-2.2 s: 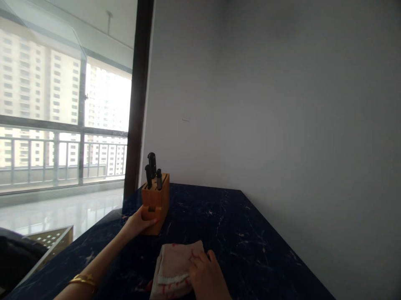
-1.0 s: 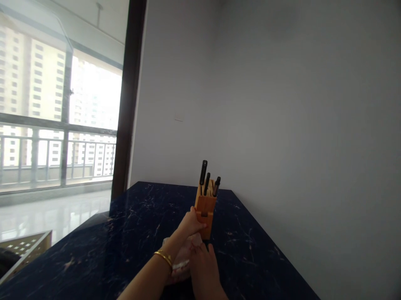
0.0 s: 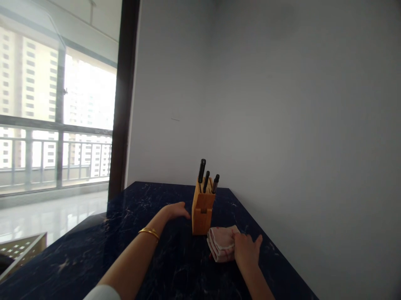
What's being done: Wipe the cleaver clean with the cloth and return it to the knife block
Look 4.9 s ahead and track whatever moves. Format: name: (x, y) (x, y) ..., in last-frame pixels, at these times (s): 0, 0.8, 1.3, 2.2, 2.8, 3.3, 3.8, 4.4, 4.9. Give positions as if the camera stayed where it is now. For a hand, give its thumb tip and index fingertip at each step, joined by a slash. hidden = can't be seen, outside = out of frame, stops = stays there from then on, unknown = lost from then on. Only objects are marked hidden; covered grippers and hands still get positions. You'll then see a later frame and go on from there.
black-handled cleaver: (201, 174) (201, 167) (188, 129) (144, 232) (165, 251) (175, 254) (171, 259) (177, 267) (178, 267)
left hand: (192, 204)/(191, 202) (206, 166)/(204, 162) (189, 116)/(185, 110) (131, 213)/(126, 205) (143, 231)/(141, 224) (134, 231)/(144, 236) (133, 237)/(134, 243) (142, 243)/(140, 258) (144, 245)/(138, 263)
right hand: (241, 237)/(234, 241) (240, 238)/(233, 239) (241, 239)/(234, 236) (238, 240)/(234, 241) (237, 240)/(233, 242) (236, 239)/(231, 238) (230, 254)/(225, 247) (229, 244)/(227, 244) (231, 241)/(229, 242)

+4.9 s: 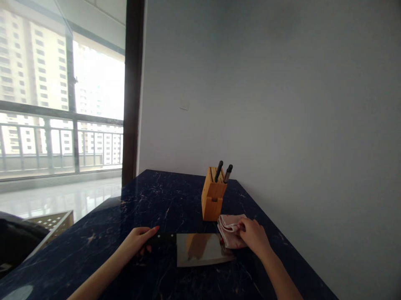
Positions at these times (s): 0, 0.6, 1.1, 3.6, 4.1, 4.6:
pink cloth: (232, 231) (215, 233) (216, 234) (213, 242) (209, 234) (211, 237)
left hand: (161, 226)/(155, 240) (162, 225)/(157, 240) (163, 227)/(157, 242) (171, 247)/(163, 245) stops
right hand: (241, 228)/(239, 228) (220, 232)/(215, 231) (209, 242)/(204, 239) (199, 241)/(194, 243) (196, 234)/(191, 236) (199, 237)/(194, 240)

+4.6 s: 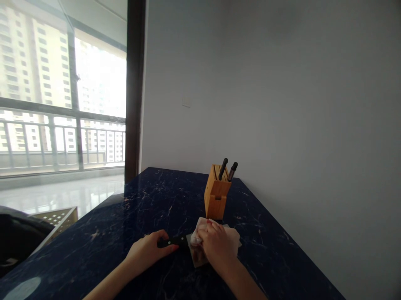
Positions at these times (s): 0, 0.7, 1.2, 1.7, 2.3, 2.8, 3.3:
pink cloth: (216, 236) (229, 246) (224, 254) (222, 246) (236, 250) (220, 242) (217, 241)
left hand: (175, 245)/(167, 243) (175, 245)/(167, 242) (175, 247)/(166, 246) (175, 244)/(167, 247) (176, 248)/(167, 250) (178, 247)/(173, 245) (178, 248)/(176, 241)
right hand: (204, 235)/(198, 238) (217, 243)/(210, 242) (212, 258)/(203, 247) (209, 241)/(201, 240) (219, 233)/(214, 228) (210, 232)/(204, 229) (206, 233)/(201, 231)

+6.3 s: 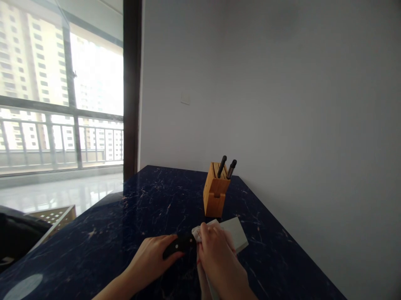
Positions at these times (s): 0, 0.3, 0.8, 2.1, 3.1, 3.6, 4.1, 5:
black-handled cleaver: (196, 240) (199, 235) (199, 231) (203, 228) (196, 232) (194, 232) (201, 225) (199, 233)
pink cloth: (211, 253) (209, 261) (209, 263) (200, 267) (201, 261) (200, 263) (215, 255) (234, 244)
left hand: (180, 251)/(181, 242) (179, 247)/(180, 239) (178, 247)/(178, 235) (178, 245)/(179, 230) (179, 245)/(180, 230) (179, 245)/(180, 230) (176, 239)/(177, 228) (175, 242)/(177, 231)

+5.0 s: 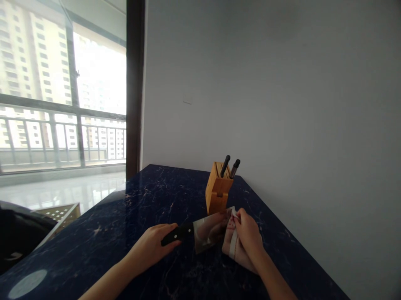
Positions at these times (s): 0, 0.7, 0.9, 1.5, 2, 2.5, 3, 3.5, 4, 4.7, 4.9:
black-handled cleaver: (202, 232) (201, 233) (199, 233) (206, 227) (203, 230) (198, 221) (196, 228) (194, 232) (194, 230) (198, 231) (198, 231)
pink cloth: (237, 243) (218, 260) (210, 262) (214, 269) (228, 265) (237, 261) (241, 263) hidden hidden (239, 250) (237, 250)
left hand: (179, 240)/(181, 229) (182, 242)/(183, 231) (183, 245)/(185, 231) (183, 243)/(185, 233) (177, 238)/(175, 235) (171, 235)/(168, 232) (160, 236)/(171, 225) (171, 246)/(162, 247) (168, 247)/(164, 244) (178, 252)/(175, 243) (178, 251)/(175, 245)
right hand: (238, 217)/(236, 218) (216, 228)/(211, 228) (207, 231)/(202, 232) (210, 242)/(204, 243) (222, 233)/(218, 233) (234, 229)/(231, 227) (240, 231)/(236, 230) unknown

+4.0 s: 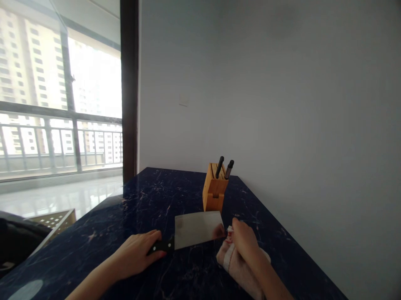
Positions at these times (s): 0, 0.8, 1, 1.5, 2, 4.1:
left hand: (164, 250)/(160, 247) (173, 255)/(171, 246) (174, 254)/(171, 248) (170, 256)/(166, 253) (173, 255)/(169, 253) (180, 257)/(176, 255)

